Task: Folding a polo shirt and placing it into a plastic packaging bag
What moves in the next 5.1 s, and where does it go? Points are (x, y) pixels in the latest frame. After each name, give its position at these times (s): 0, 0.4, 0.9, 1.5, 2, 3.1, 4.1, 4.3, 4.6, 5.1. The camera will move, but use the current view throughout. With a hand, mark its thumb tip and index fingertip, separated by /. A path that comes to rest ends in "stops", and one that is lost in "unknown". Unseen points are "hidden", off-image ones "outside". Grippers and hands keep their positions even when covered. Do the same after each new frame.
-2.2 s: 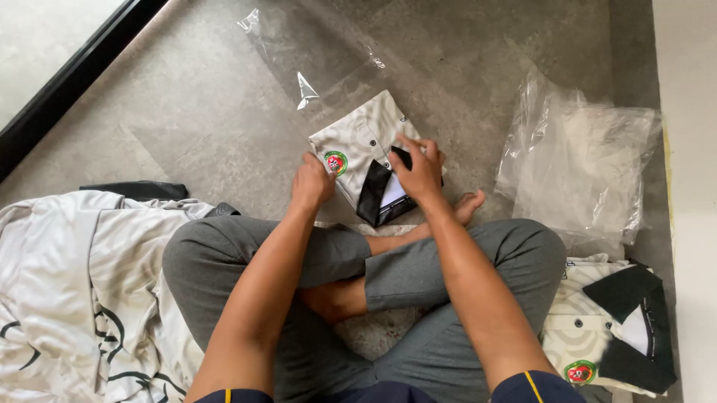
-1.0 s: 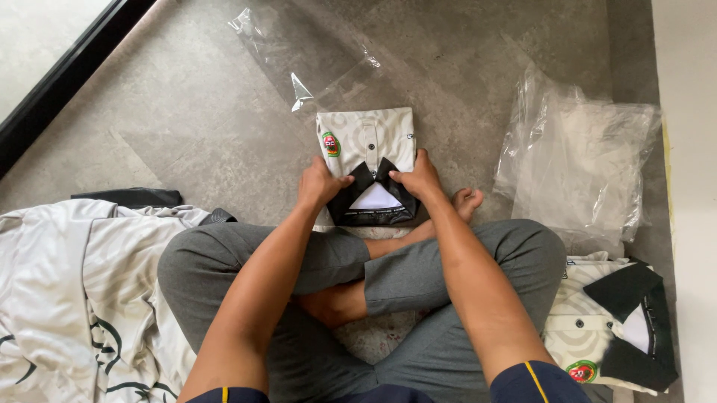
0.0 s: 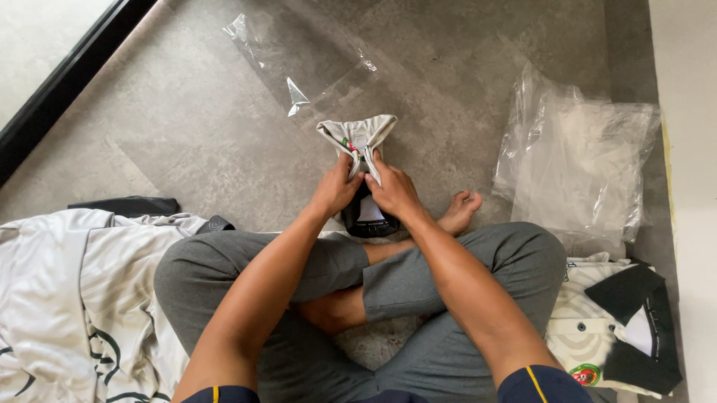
folded white polo shirt with black collar: (363, 170) (363, 169) (366, 171) (389, 154) (369, 155) (354, 169) (352, 178) (353, 178) (360, 169) (356, 173)
clear plastic packaging bag: (303, 56) (303, 56) (303, 56) (303, 56) (310, 49) (305, 65) (329, 78) (335, 79) (337, 70) (300, 93)
left hand: (364, 172)/(355, 164) (358, 166)/(359, 162) (350, 152)/(365, 171) (344, 146)/(337, 128) (318, 110)/(313, 107) (307, 124)/(307, 118) (316, 123)/(318, 110) (333, 130)/(338, 119) (334, 133)/(339, 122) (331, 138)/(329, 129)
right hand: (368, 176)/(373, 151) (362, 174)/(366, 152) (356, 182)/(371, 150) (393, 157)/(401, 134) (376, 164)/(375, 140) (363, 183)/(357, 155) (358, 190)/(354, 173) (359, 187)/(352, 164) (367, 178)/(366, 154) (361, 185)/(358, 159)

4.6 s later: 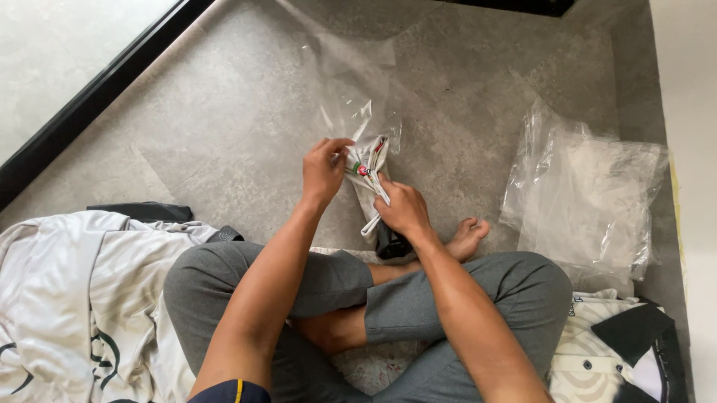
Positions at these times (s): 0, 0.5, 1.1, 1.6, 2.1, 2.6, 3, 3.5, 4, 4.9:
folded white polo shirt with black collar: (371, 189) (367, 193) (364, 195) (370, 182) (385, 174) (392, 171) (383, 175) (399, 172) (411, 173) (382, 177)
clear plastic packaging bag: (355, 95) (318, 114) (336, 114) (364, 109) (388, 129) (404, 135) (389, 140) (403, 152) (416, 163) (386, 163)
left hand: (348, 153)/(354, 144) (344, 158)/(343, 150) (352, 154)/(355, 144) (352, 157)/(357, 152) (388, 185)/(390, 181) (365, 155)/(348, 138) (381, 156)/(373, 156) (389, 162)/(370, 169) (400, 185)/(381, 175) (350, 149)/(365, 161)
right hand: (377, 198)/(377, 175) (371, 205)/(369, 179) (373, 208)/(363, 184) (379, 194)/(381, 166) (390, 186)/(395, 159) (396, 173)/(407, 155) (391, 174)/(389, 163) (404, 172)/(415, 165) (417, 168)/(431, 159) (389, 185)/(395, 162)

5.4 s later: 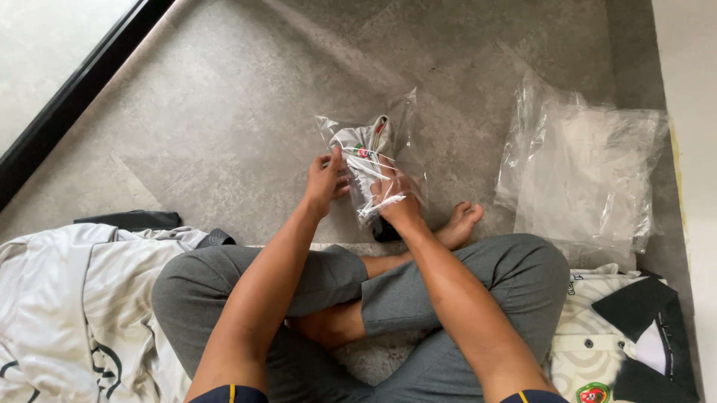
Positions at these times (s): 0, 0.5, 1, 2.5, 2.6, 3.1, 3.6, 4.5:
folded white polo shirt with black collar: (370, 172) (374, 170) (380, 163) (370, 155) (371, 156) (372, 162) stops
left hand: (336, 145)/(333, 156) (335, 162)/(334, 158) (401, 213)/(400, 182) (337, 148)/(358, 169) (342, 144)/(359, 168) (337, 152)/(351, 178) (342, 159)/(343, 177) (341, 158)/(345, 179)
right hand: (378, 181)/(376, 155) (383, 177)/(385, 155) (385, 173)/(392, 154) (380, 151)/(387, 130) (381, 150)/(388, 129) (378, 161)/(382, 142) (374, 166)/(390, 136) (368, 162)/(375, 149)

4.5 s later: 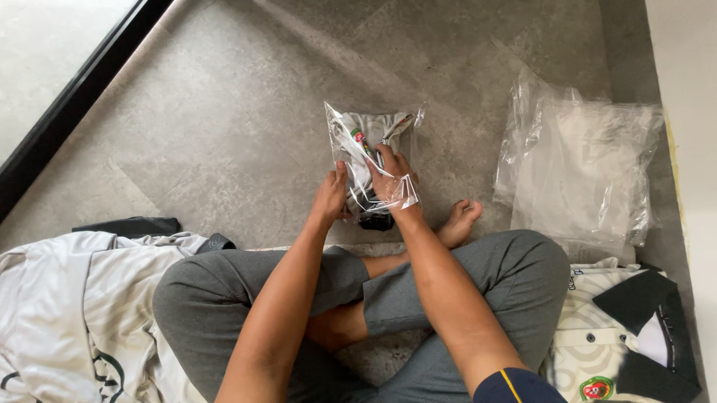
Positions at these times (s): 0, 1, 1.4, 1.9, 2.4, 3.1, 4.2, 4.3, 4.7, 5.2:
clear plastic packaging bag: (374, 158) (372, 159) (373, 161) (374, 163) (374, 162) (373, 163) (373, 164) (373, 164) (370, 167) (362, 167)
left hand: (340, 158)/(345, 180) (341, 158)/(345, 178) (339, 150)/(358, 176) (346, 164)/(332, 175) (338, 160)/(328, 162) (343, 146)/(325, 147) (333, 144)/(324, 141) (332, 141)/(325, 141) (329, 135)/(319, 135) (313, 138)/(297, 127)
right hand: (368, 162)/(374, 148) (371, 174)/(372, 149) (349, 186)/(347, 165) (352, 193)/(349, 163) (347, 177)/(360, 145) (351, 184)/(353, 147) (369, 158)/(395, 134) (368, 159)/(390, 133) (334, 184)/(329, 157) (353, 172)/(378, 146)

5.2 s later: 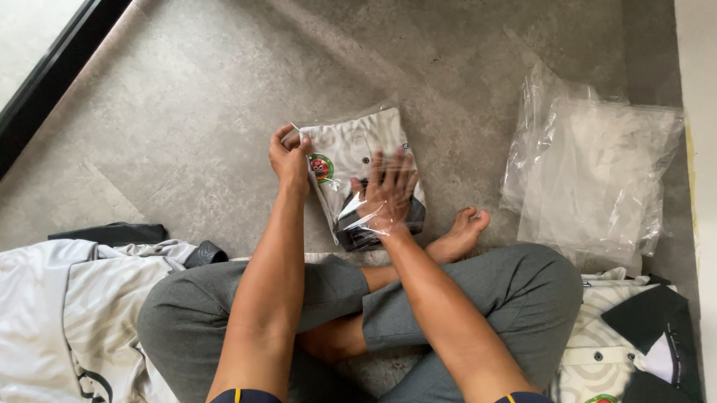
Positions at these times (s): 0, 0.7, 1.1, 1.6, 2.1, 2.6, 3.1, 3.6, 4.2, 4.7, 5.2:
folded white polo shirt with black collar: (362, 176) (363, 180) (364, 179) (364, 175) (361, 169) (375, 164) (387, 159) (387, 159) (385, 161) (382, 156) (382, 152)
clear plastic packaging bag: (362, 172) (363, 176) (364, 176) (364, 173) (362, 166) (375, 161) (387, 156) (387, 157) (385, 158) (382, 155) (382, 152)
left hand: (309, 140)/(292, 127) (313, 148)/(293, 140) (329, 188)/(308, 167) (366, 230)/(369, 210) (374, 224)/(373, 219) (317, 220)/(308, 205) (335, 208)/(337, 195) (354, 215)/(346, 198) (343, 215)/(345, 208) (338, 214)/(342, 213) (337, 219)/(343, 216)
right hand: (352, 180)/(380, 152) (344, 229)/(362, 184) (338, 227)/(353, 184) (344, 217)/(352, 180) (348, 217)/(352, 181) (350, 195)/(367, 163) (352, 205)/(371, 167) (368, 219)/(369, 173) (363, 218)/(365, 174) (363, 208)/(364, 167) (367, 206)/(365, 162)

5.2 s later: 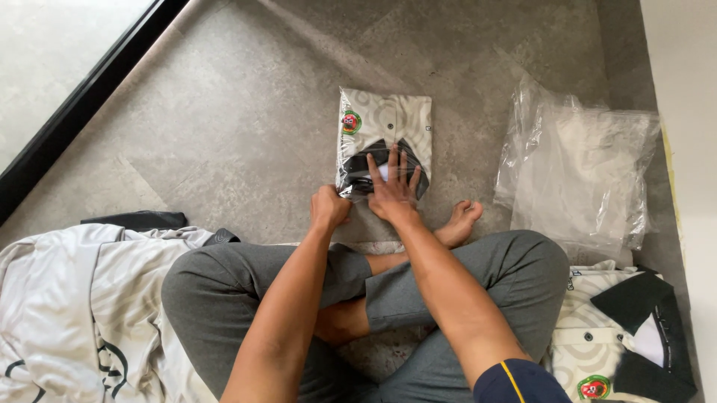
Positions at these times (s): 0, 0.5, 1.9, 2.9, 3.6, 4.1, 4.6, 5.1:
folded white polo shirt with black collar: (384, 144) (384, 142) (378, 152) (368, 153) (367, 148) (363, 147) (360, 143) (360, 141)
clear plastic packaging bag: (384, 144) (384, 142) (378, 152) (368, 153) (367, 148) (363, 147) (360, 143) (360, 141)
left hand: (343, 202)/(347, 202) (343, 201)/(347, 201) (340, 180)/(330, 171) (365, 198)/(360, 197) (377, 189)/(371, 190) (372, 195)/(368, 190) (372, 187)/(367, 184) (372, 178)/(366, 178)
right hand: (370, 196)/(369, 154) (369, 194)/(368, 151) (348, 196)/(358, 160) (350, 192)/(348, 157) (341, 147)/(334, 122) (335, 154)/(330, 125) (321, 138)/(323, 123) (329, 135)/(322, 117)

